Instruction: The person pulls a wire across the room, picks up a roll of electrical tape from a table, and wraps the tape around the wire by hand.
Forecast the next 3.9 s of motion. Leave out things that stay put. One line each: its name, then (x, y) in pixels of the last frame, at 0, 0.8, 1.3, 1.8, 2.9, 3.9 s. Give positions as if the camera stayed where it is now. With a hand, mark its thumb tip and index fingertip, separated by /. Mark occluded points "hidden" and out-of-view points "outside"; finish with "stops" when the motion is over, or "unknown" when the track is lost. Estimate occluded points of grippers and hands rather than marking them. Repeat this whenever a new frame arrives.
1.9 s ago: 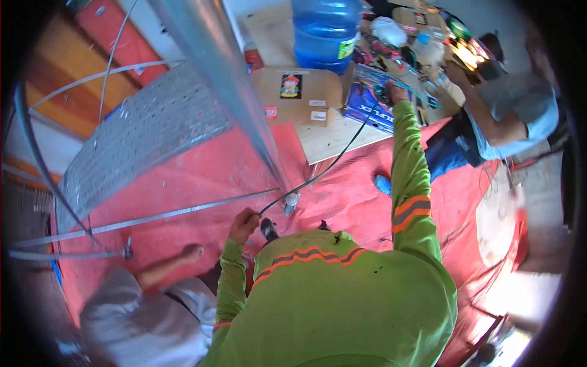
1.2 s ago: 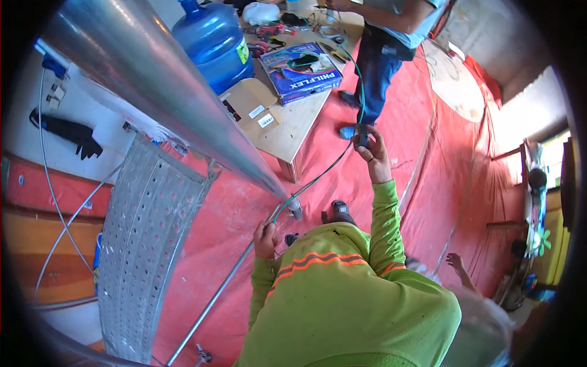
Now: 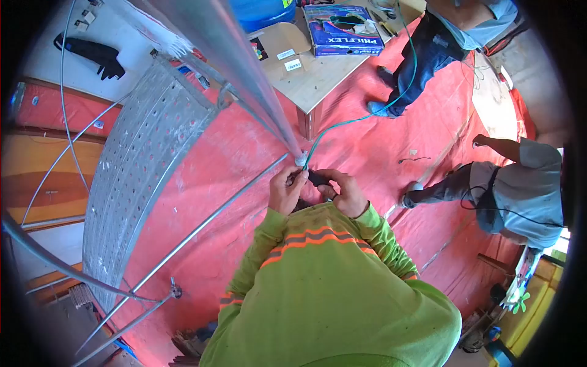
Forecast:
black electrical tape roll: (317, 178) (333, 192) (296, 203) (282, 206) (255, 200) (258, 202)
green electrical wire: (326, 130) (337, 146) (293, 154) (290, 163) (277, 167) (285, 167)
left hand: (305, 174)/(305, 172) (318, 189)/(317, 189) (277, 200)/(281, 200) (273, 205)/(275, 203) (265, 212)/(266, 215) (268, 212)/(270, 213)
right hand: (321, 189)/(318, 174) (335, 202)/(331, 190) (301, 211)/(296, 197) (288, 215)/(283, 205) (271, 206)/(269, 199) (248, 204)/(252, 196)

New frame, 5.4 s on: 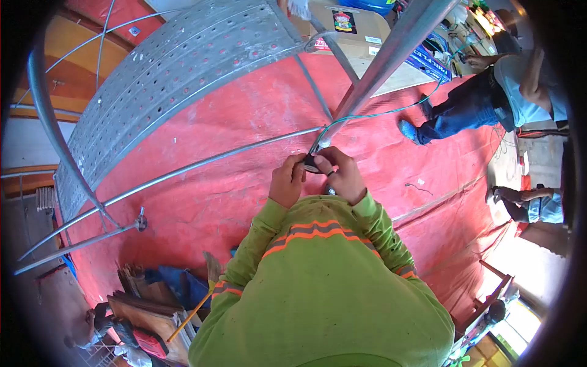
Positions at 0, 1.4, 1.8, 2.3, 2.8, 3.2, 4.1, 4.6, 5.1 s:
black electrical tape roll: (313, 164) (299, 156) (312, 160) (283, 147) (306, 159) (303, 157) (331, 176) (357, 176) (345, 129)
green electrical wire: (328, 128) (320, 126) (324, 126) (320, 131) (326, 132) (323, 124) (340, 138) (346, 136) (326, 149)
left hand: (302, 165)/(305, 158) (292, 164)/(295, 156) (295, 160)/(296, 154) (293, 162)/(295, 163) (295, 171)/(299, 159) (296, 167)/(302, 156) (327, 166)/(322, 167) (338, 154)/(331, 156) (323, 165)/(321, 160)
right hand: (320, 157)/(322, 154) (300, 148)/(292, 140) (309, 159)/(313, 154) (301, 158)/(298, 152) (296, 144)/(296, 144) (319, 160)/(322, 164) (323, 173)/(325, 175) (354, 166)/(354, 175) (346, 127)/(343, 126)

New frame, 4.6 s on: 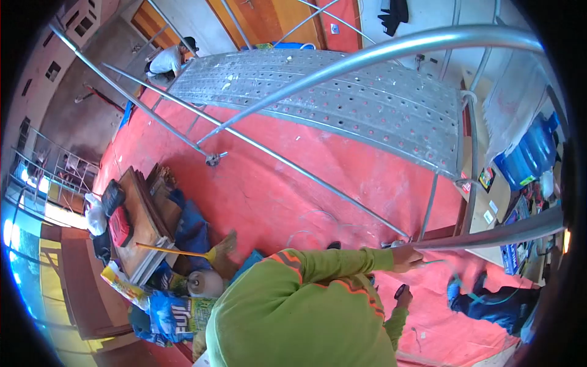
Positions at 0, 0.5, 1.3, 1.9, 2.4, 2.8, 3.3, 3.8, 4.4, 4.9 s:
black electrical tape roll: (401, 292) (435, 256) (433, 258) (426, 253) (444, 263) (445, 260) (443, 268) (384, 248) (368, 235) (381, 234)
green electrical wire: (436, 261) (415, 259) (412, 260) (402, 254) (390, 255) (372, 252) (366, 252) (334, 227) (321, 217) (342, 240)
left hand: (422, 268)/(417, 266) (406, 266)/(405, 262) (402, 260)/(403, 261) (394, 254)/(392, 257) (340, 244)/(342, 244) (293, 242)/(302, 238) (292, 236)/(296, 234) (279, 212)/(282, 211) (277, 205)/(275, 211) (305, 230)/(314, 222)
right hand: (406, 283)/(400, 288) (437, 255)/(436, 253) (432, 253)/(433, 254) (423, 247)/(426, 249) (446, 258)/(446, 263) (448, 257)/(447, 262) (448, 264)/(447, 264) (391, 251)/(393, 245) (372, 245)/(372, 237) (389, 244)/(385, 238)

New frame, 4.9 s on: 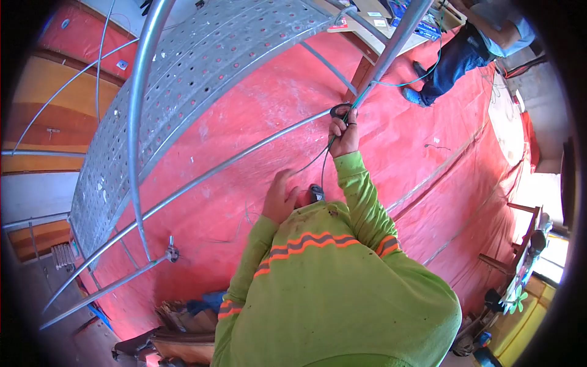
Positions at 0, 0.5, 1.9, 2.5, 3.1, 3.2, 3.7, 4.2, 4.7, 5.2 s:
black electrical tape roll: (342, 112) (335, 116) (323, 134) (341, 117) (333, 108) (328, 111) (335, 110) (350, 102) (366, 80) (365, 84)
green electrical wire: (326, 154) (321, 148) (313, 162) (281, 168) (287, 168) (291, 149) (307, 145) (305, 127) (292, 146) (280, 161)
left hand: (297, 187)/(293, 171) (321, 172)/(317, 167) (300, 178)/(301, 173) (251, 219)/(251, 218) (219, 243)/(217, 233) (225, 226)/(221, 215) (305, 156)/(312, 161) (283, 163)/(281, 160) (263, 184)/(268, 178) (223, 216)/(226, 211)
right hand: (357, 110)/(349, 109) (346, 114)/(339, 114) (316, 138)/(317, 136) (335, 115)/(336, 113) (332, 104)/(329, 99) (326, 104)/(324, 99) (326, 116)/(329, 106) (350, 96)/(348, 94) (370, 73)/(371, 74) (376, 71)/(377, 72)

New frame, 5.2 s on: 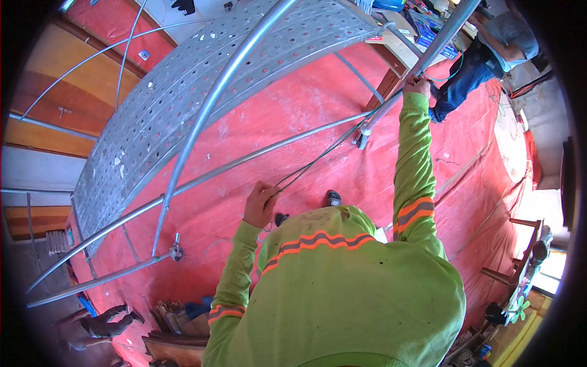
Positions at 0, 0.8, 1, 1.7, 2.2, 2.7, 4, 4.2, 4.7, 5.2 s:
black electrical tape roll: (405, 88) (404, 94) (352, 123) (380, 124) (366, 122) (365, 116) (379, 132) (370, 144) (304, 177) (304, 182)
green electrical wire: (335, 145) (310, 139) (308, 154) (338, 151) (321, 154) (314, 160) (325, 159) (321, 146) (319, 142) (320, 149)
left hand: (273, 194)/(277, 188) (271, 196)/(270, 191) (280, 202)/(279, 198) (324, 170)/(322, 165) (296, 179)/(298, 171) (285, 189)/(288, 188) (292, 186)/(294, 185) (283, 181)/(286, 180) (289, 172)/(291, 170) (293, 176)/(291, 175)
right hand: (413, 78)/(414, 79) (405, 90)/(401, 87) (360, 112)/(358, 114) (372, 119)/(377, 122) (354, 117)/(362, 118) (354, 111)/(360, 115) (373, 127)/(375, 127) (362, 144)/(364, 140) (305, 192)/(307, 189) (302, 196)/(307, 185)

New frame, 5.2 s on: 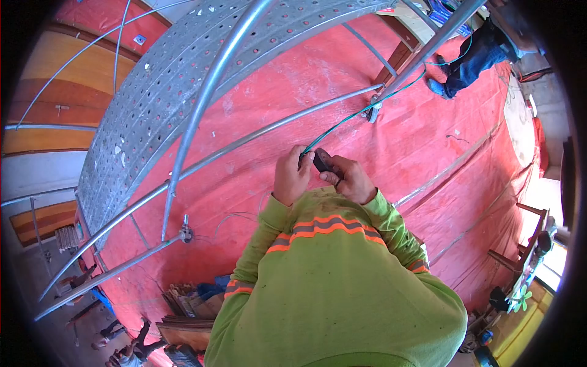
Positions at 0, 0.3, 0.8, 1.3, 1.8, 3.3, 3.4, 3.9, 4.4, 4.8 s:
black electrical tape roll: (323, 161) (325, 159) (329, 155) (327, 155) (328, 158) (333, 155) (332, 154) (330, 152) stops
green electrical wire: (339, 124) (340, 119) (344, 122) (343, 120) (344, 124) (345, 122) (345, 121) (346, 117) (344, 115) (346, 110)
left hand: (310, 154)/(308, 152) (311, 154)/(310, 154) (319, 155)/(316, 155) (317, 155)/(317, 152) (317, 153)/(315, 154) (322, 149)/(319, 149) (321, 149)/(318, 149) (317, 148)/(320, 150) (322, 149)/(320, 150) (316, 147)/(316, 145)
right hand: (321, 176)/(325, 163) (325, 176)/(328, 161) (327, 173)/(330, 156) (325, 173)/(328, 156) (327, 176)/(328, 157) (334, 170)/(335, 154) (334, 170)/(335, 155) (330, 164)/(331, 151) (333, 162)/(333, 150) (331, 158)/(333, 148)

